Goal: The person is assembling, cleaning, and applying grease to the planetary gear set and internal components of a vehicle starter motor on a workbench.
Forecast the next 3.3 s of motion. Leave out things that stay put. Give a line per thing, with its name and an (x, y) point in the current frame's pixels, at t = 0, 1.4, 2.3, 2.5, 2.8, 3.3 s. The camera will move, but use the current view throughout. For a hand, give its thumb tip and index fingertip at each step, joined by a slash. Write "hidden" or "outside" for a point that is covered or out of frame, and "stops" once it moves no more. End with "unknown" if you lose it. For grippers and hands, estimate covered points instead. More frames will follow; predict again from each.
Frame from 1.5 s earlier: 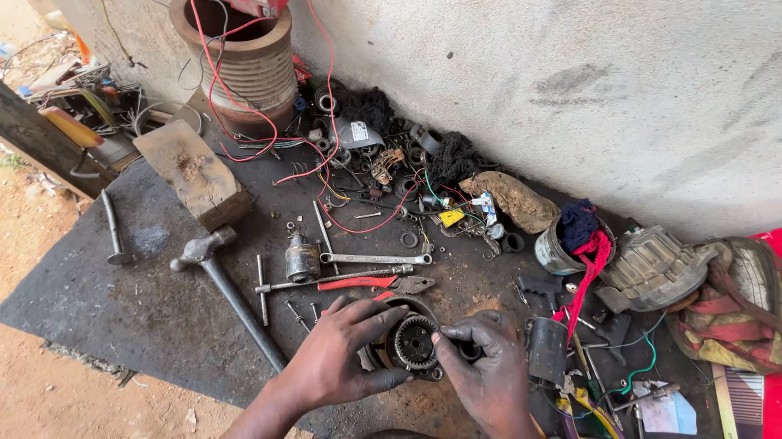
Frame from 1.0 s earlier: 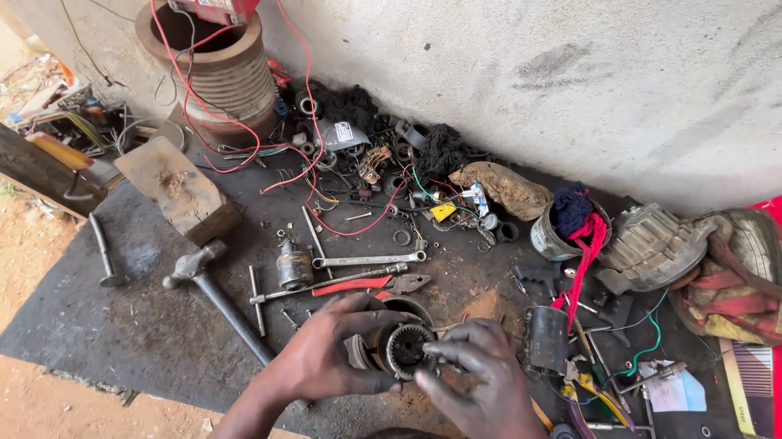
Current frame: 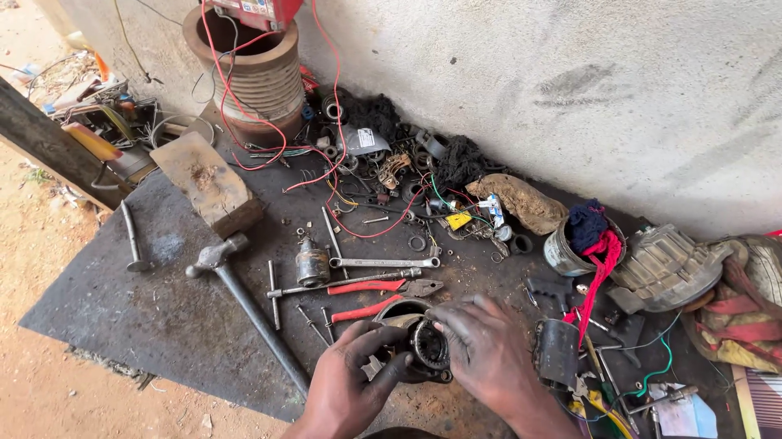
starter motor housing: (408, 339) (424, 342) (420, 340) (419, 340) (418, 341) (428, 338)
right hand: (445, 335)/(434, 312) (452, 375)/(437, 317) (454, 381)/(414, 330) (453, 379)/(410, 330) (453, 365)/(418, 330) (456, 375)/(435, 305)

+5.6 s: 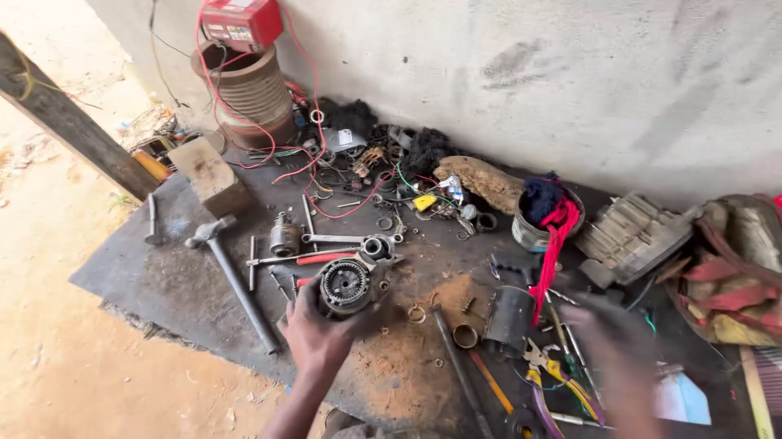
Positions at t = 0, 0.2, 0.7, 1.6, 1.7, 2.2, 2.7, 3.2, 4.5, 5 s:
toothed ring gear: (346, 284) (365, 280) (366, 280) (368, 284) (368, 284) (364, 279) (366, 277) (360, 275) (372, 280) (368, 279)
starter motor housing: (351, 280) (370, 275) (367, 274) (359, 266) (359, 267) (362, 269) (366, 267) (361, 268) (370, 277) (367, 276)
left hand: (377, 307)/(328, 277) (382, 310)/(338, 273) (372, 310)/(349, 258) (359, 312)/(356, 250) (358, 310)/(354, 255) (359, 313)/(355, 252) (365, 313)/(356, 255) (362, 304)/(353, 255) (366, 308)/(354, 257) (358, 316)/(357, 258)
right hand: (596, 327)/(588, 314) (430, 282)/(427, 274) (402, 283)/(402, 276) (402, 292)/(406, 285) (403, 293)/(407, 286) (398, 304)/(411, 292) (394, 297)/(405, 294) (372, 289)/(386, 272) unknown

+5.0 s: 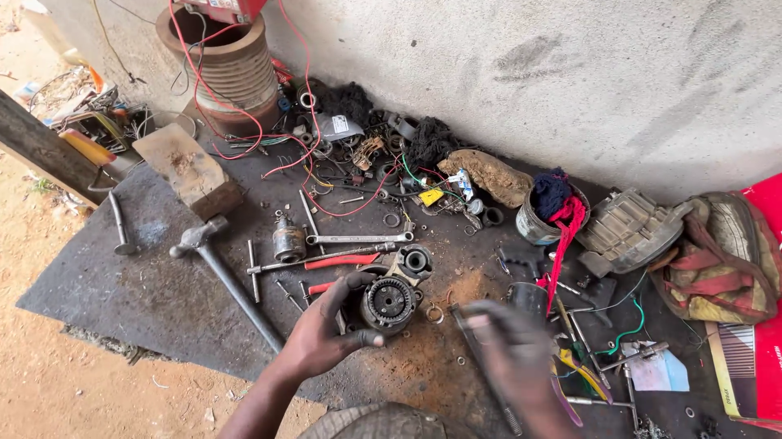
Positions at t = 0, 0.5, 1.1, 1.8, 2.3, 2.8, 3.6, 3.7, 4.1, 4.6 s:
toothed ring gear: (390, 300) (387, 305) (382, 305) (370, 294) hidden hidden (346, 289) (344, 288) (349, 292) (349, 294)
starter motor housing: (389, 296) (379, 302) (376, 302) (368, 284) hidden hidden (335, 293) stops
left hand: (386, 343)/(373, 276) (372, 343)/(366, 283) (373, 339)/(365, 285) (357, 303)/(345, 269) unknown
right hand: (483, 322)/(478, 307) (376, 349)/(375, 334) (384, 340)/(397, 325) (692, 386)/(704, 391) (702, 433)/(715, 436) outside (333, 262)/(326, 257) (335, 263)/(328, 260) (345, 271)/(337, 263) (344, 291)/(337, 276)

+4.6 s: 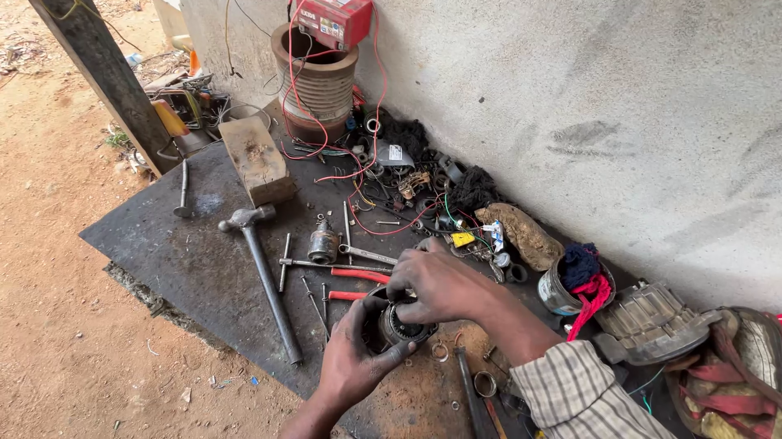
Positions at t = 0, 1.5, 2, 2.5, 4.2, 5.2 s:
toothed ring gear: (407, 322) (365, 306) (391, 318) (397, 318) (389, 321) (389, 321)
starter motor housing: (396, 322) (362, 306) (385, 314) (392, 315) (382, 319) (382, 319)
left hand: (414, 348)/(384, 304) (375, 337)/(363, 284) (403, 347)/(384, 290) (407, 349)/(384, 287) unknown
right hand: (404, 318)/(397, 302) outside outside (423, 326)/(426, 315) outside outside

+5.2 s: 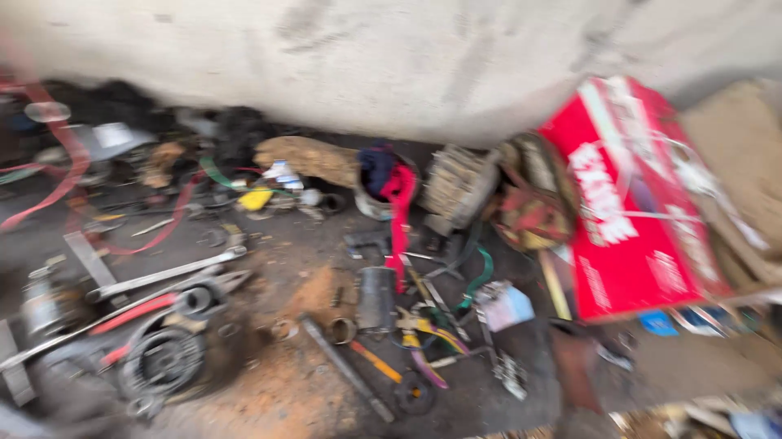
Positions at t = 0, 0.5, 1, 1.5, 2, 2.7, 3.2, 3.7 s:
small planet gear: hidden hidden (157, 362) (153, 343) (158, 354) stops
small planet gear: hidden hidden hidden outside (131, 428) (113, 413) (144, 376) (148, 374)
small planet gear: hidden hidden hidden hidden hidden (277, 366) (285, 373) (264, 349)
right hand: (549, 325)/(557, 321) (293, 388)/(288, 371) (151, 367)/(139, 348) (141, 352)/(147, 337) (150, 375)/(144, 344) (279, 372)/(267, 363) (289, 377)/(284, 358) (271, 352)/(270, 338)

